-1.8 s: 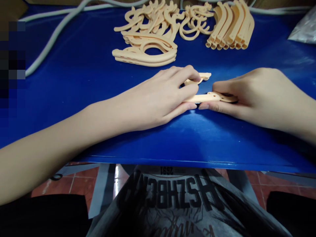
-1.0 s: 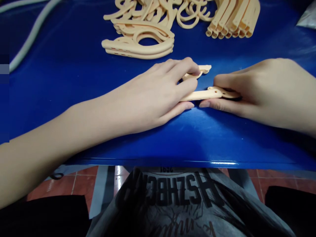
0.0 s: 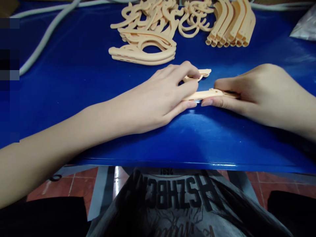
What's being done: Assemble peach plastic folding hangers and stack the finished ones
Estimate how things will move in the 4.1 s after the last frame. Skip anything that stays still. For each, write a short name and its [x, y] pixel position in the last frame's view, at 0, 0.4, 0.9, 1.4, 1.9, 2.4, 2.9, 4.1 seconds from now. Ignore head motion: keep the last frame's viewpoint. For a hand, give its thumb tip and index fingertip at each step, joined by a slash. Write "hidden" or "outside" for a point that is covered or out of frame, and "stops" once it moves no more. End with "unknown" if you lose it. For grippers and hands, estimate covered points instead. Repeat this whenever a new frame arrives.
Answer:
left hand: [193, 104]/[192, 103] [193, 104]/[194, 103] [193, 104]/[195, 103] [192, 105]/[193, 101] [188, 107]/[192, 103] [187, 106]/[191, 102] [195, 106]/[190, 108] [200, 102]/[196, 105]
right hand: [208, 101]/[229, 101] [201, 99]/[232, 101] [197, 99]/[233, 100] [198, 100]/[224, 102] [196, 103]/[233, 103] [204, 108]/[234, 105] [206, 108]/[238, 104] [211, 105]/[231, 101]

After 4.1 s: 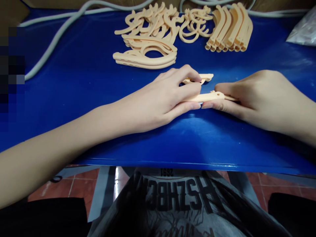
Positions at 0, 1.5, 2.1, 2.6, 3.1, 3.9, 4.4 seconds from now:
right hand: [210, 107]/[230, 104] [205, 106]/[237, 101] [200, 101]/[234, 103] [206, 105]/[230, 104] [197, 99]/[229, 103] [205, 100]/[235, 102] [208, 103]/[228, 105]

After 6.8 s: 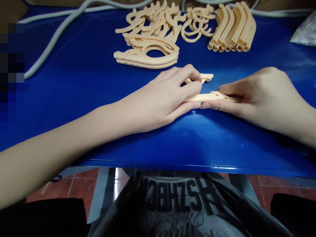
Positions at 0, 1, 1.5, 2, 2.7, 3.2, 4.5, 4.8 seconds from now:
left hand: [199, 104]/[194, 106] [193, 108]/[197, 106] [194, 108]/[196, 105] [194, 110]/[197, 104] [194, 108]/[197, 105] [196, 107]/[199, 103] [192, 108]/[197, 102] [190, 109]/[196, 102]
right hand: [209, 106]/[232, 107] [212, 104]/[238, 104] [206, 108]/[235, 106] [209, 112]/[235, 107] [209, 110]/[237, 107] [207, 108]/[237, 104] [198, 103]/[231, 108] [195, 106]/[230, 108]

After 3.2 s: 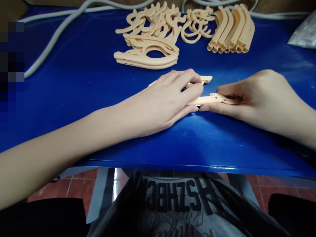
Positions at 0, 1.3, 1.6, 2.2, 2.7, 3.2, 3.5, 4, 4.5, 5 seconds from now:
small peach plastic hanger joint piece: [228, 99] [226, 101] [225, 102] [228, 102] [227, 102] [226, 103] stops
left hand: [195, 108]/[199, 104] [192, 109]/[196, 102] [190, 109]/[195, 103] [193, 108]/[195, 107] [199, 109]/[197, 106] [196, 108]/[198, 105] [195, 109]/[198, 106] [195, 112]/[195, 109] [195, 108]/[197, 105] [193, 108]/[197, 105]
right hand: [206, 109]/[236, 105] [197, 104]/[231, 109] [195, 106]/[229, 108] [205, 109]/[240, 107] [207, 107]/[225, 106] [209, 113]/[225, 107] [202, 112]/[223, 108] [198, 111]/[220, 106] [210, 114]/[225, 107] [207, 115]/[226, 107]

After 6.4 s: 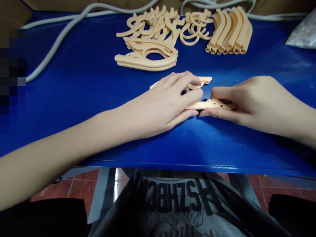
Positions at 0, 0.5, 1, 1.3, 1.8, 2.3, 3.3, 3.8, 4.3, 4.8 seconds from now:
right hand: [203, 114]/[222, 109] [206, 115]/[227, 110] [207, 117]/[228, 110] [207, 118]/[227, 111] [207, 117]/[225, 111] [207, 120]/[222, 112] [206, 120]/[221, 112] [205, 120]/[224, 113] [206, 121]/[226, 113] [206, 117]/[234, 115]

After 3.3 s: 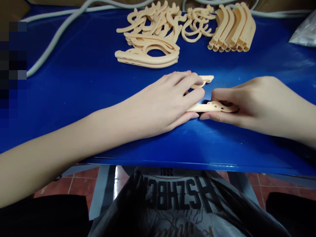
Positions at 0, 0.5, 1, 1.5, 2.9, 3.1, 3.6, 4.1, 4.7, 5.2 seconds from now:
peach plastic folding hanger body: [193, 96] [193, 96] [193, 96] [196, 95] [201, 94] [200, 94] [200, 96] [201, 95] [204, 93] [205, 92]
small peach plastic hanger joint piece: [226, 107] [225, 107] [224, 107] [231, 103] [237, 103] [235, 104] [236, 106] [239, 100] [238, 100] [240, 104]
left hand: [192, 111]/[199, 103] [191, 112]/[199, 103] [191, 112]/[197, 105] [195, 109]/[199, 108] [200, 107]/[200, 109] [199, 105]/[203, 107] [202, 107]/[204, 109] [202, 106]/[203, 110] [202, 104]/[203, 110] [202, 104]/[207, 108]
right hand: [208, 118]/[223, 111] [207, 118]/[226, 111] [208, 119]/[228, 112] [208, 114]/[235, 113] [212, 100]/[236, 111] [210, 103]/[236, 112] [210, 110]/[234, 113] [214, 112]/[236, 114] [215, 106]/[230, 115] [218, 107]/[241, 109]

